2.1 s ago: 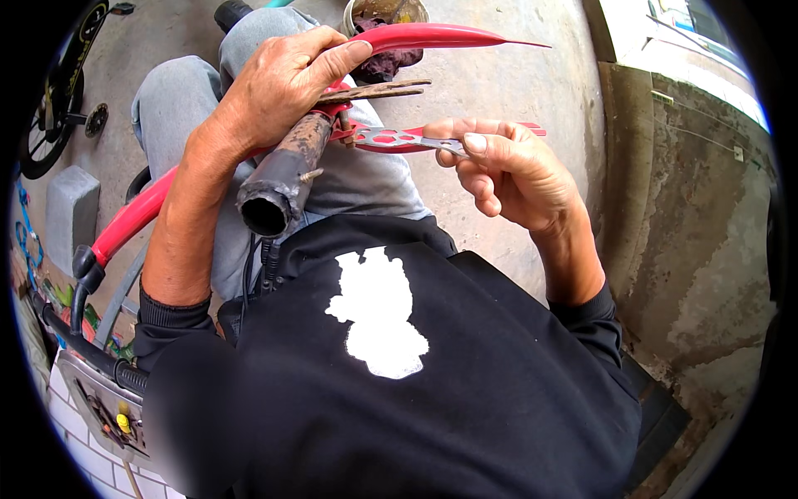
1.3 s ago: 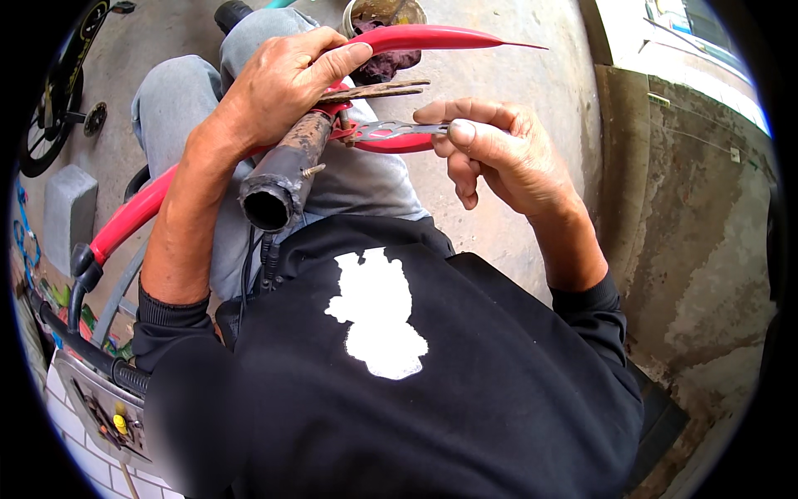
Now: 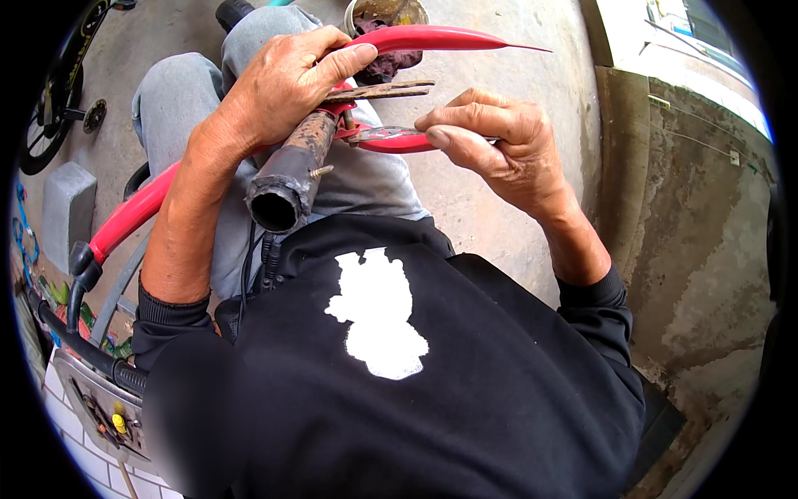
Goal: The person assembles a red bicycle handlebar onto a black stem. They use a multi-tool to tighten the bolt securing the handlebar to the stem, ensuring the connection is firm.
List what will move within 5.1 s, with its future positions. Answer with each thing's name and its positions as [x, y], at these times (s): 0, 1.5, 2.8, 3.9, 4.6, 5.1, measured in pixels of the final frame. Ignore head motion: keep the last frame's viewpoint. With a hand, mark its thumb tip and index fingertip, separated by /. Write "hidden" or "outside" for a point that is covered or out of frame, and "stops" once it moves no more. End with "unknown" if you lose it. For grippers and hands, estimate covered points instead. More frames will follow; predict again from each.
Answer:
red children's bicycle frame with black handlebar: [237, 146] [240, 143] [247, 139] [213, 146] [230, 149] [229, 149]
silver multi-hole wrench: [411, 133] [412, 131] [408, 125] [439, 96] [458, 82] [483, 77]
rusty flat wrench: [359, 94] [361, 96] [361, 97] [347, 90] [303, 100] [201, 99]
left hand: [371, 54]/[353, 60] [363, 50]/[354, 58] [362, 41]/[345, 74] [354, 38]/[337, 58] [278, 112]/[285, 91] [169, 133]/[168, 126]
right hand: [433, 139]/[426, 125] [438, 133]/[448, 129] [419, 129]/[421, 111] [454, 108]/[461, 101] [472, 100]/[483, 101] [487, 94]/[497, 96]

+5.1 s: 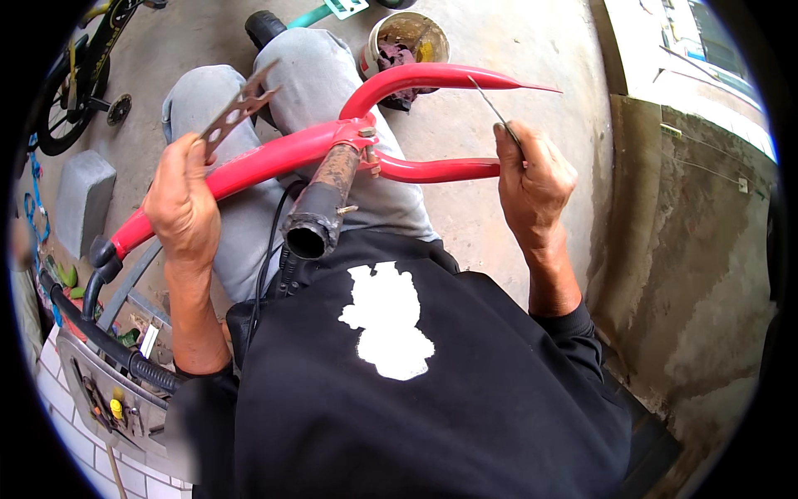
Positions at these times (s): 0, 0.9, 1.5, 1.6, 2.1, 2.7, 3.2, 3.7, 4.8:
red children's bicycle frame with black handlebar: [256, 165] [250, 171] [244, 169] [244, 169] [249, 162] [246, 161] [249, 160] [210, 199] [189, 215]
silver multi-hole wrench: [496, 112] [574, 105] [571, 99] [573, 95] [573, 88] [572, 87] [572, 84] [573, 83] [560, 87]
rusty flat wrench: [232, 115] [144, 176] [183, 230] [176, 234] [114, 329] [91, 393] stops
left hand: [199, 143]/[199, 136] [127, 216]/[128, 210] [172, 261]/[179, 252] [163, 262]/[177, 255] [150, 320]/[163, 321] [102, 403]/[110, 393] [105, 391]/[111, 394] [133, 283]/[103, 260] [73, 383]/[72, 299]
right hand: [500, 129]/[508, 131] [566, 113]/[540, 117] [564, 105]/[548, 111] [564, 105]/[548, 110] [565, 98]/[551, 106] [566, 95]/[548, 106] [565, 92]/[549, 103] [563, 96]/[551, 104] [552, 97]/[543, 105]

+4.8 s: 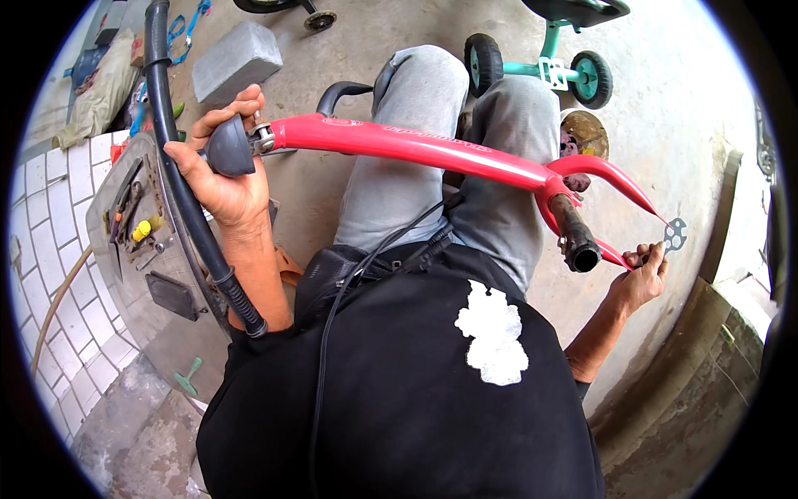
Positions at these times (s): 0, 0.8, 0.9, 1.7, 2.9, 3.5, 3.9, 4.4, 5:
red children's bicycle frame with black handlebar: [411, 146] [432, 150] [431, 151] [502, 114] [543, 164] [492, 134] [473, 119] [489, 132] [503, 145]
silver multi-hole wrench: [670, 241] [659, 251] [659, 250] [629, 280] [613, 303] [658, 352] [652, 469] [616, 472] hidden
left hand: [161, 162]/[230, 108] [187, 128]/[244, 86] [187, 136]/[244, 92] unknown
right hand: [661, 245]/[652, 248] [651, 256]/[641, 260] [652, 256]/[642, 260] [624, 285]/[613, 283] [607, 305]/[596, 304] [652, 355]/[648, 347] [635, 461]/[627, 459] [631, 482]/[625, 481] [622, 477]/[615, 477]

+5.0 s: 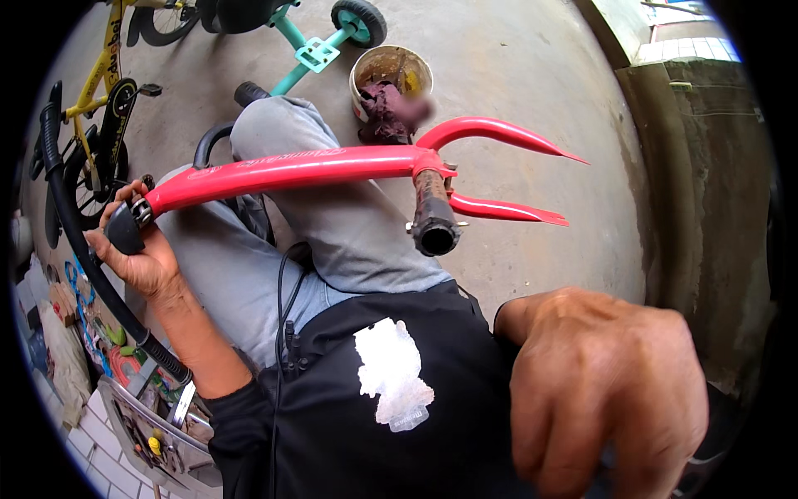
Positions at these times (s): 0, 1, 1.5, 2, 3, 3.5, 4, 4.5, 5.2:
red children's bicycle frame with black handlebar: [289, 168] [281, 168] [253, 183] [268, 191] [262, 204] [262, 204] [253, 205] stops
silver multi-hole wrench: hidden hidden [298, 123] [319, 116] [321, 130] [325, 124] [328, 119] stops
left hand: [89, 241]/[114, 204] [108, 233]/[128, 197] [152, 269]/[148, 230] [143, 300]/[198, 264] [167, 197]/[180, 182] [162, 202]/[170, 186] [156, 302]/[200, 270] [174, 330]/[195, 290] [164, 331]/[202, 289]
right hand: [658, 460]/[649, 459] [571, 85]/[508, 161] [307, 126]/[320, 137] [325, 127]/[326, 142] [327, 150]/[333, 151] [330, 143]/[333, 145] [335, 138]/[335, 142] [338, 133]/[336, 138] [339, 133]/[339, 137]

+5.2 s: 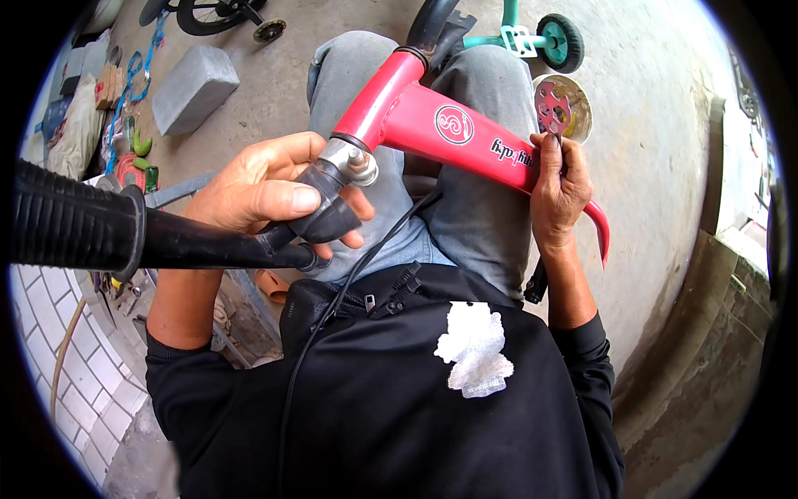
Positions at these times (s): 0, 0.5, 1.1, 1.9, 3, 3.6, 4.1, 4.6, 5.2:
red children's bicycle frame with black handlebar: [474, 137] [470, 134] [479, 145] [485, 148] [443, 162] [468, 150] [466, 147] [458, 150] [451, 153]
silver multi-hole wrench: [552, 121] [552, 118] [548, 125] [537, 120] [518, 123] [544, 129] [540, 128] [544, 126] [541, 120]
left hand: [321, 189]/[355, 168] [308, 148]/[354, 169] [306, 151]/[340, 185] [325, 156]/[332, 198] [317, 206]/[316, 195] [338, 182]/[295, 174] [338, 177]/[307, 165] [357, 157]/[346, 135] [386, 100]/[375, 97]
right hand: [549, 139]/[542, 140] [549, 137]/[542, 139] [540, 144]/[539, 146] [536, 142]/[533, 145] [521, 144]/[515, 150] [542, 146]/[531, 149] [538, 145]/[528, 147] [542, 142]/[530, 144] [538, 139]/[527, 140]

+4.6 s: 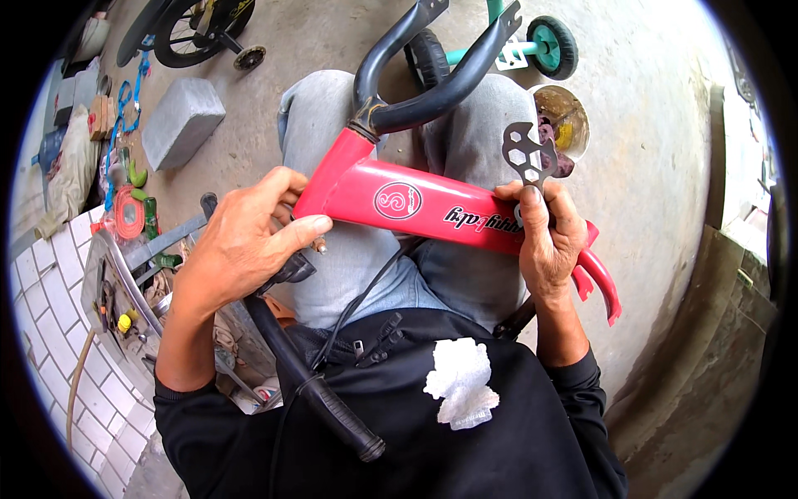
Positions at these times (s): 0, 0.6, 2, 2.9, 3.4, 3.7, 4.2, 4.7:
silver multi-hole wrench: [530, 168] [526, 163] [537, 166] [545, 158] [542, 150] [528, 142] [539, 138] [533, 131]
left hand: [325, 226]/[315, 198] [350, 159]/[344, 149] [336, 133]/[351, 136] [326, 136]/[345, 137] [312, 271]/[314, 233] [311, 280]/[317, 243] [284, 253]/[318, 228] [291, 251]/[315, 222]
right hand: [528, 189]/[515, 189] [523, 187]/[512, 186] [534, 190]/[519, 190] [535, 186]/[526, 186] [534, 176]/[520, 178] [527, 165]/[514, 170] [535, 154]/[520, 163] [529, 153]/[517, 163]

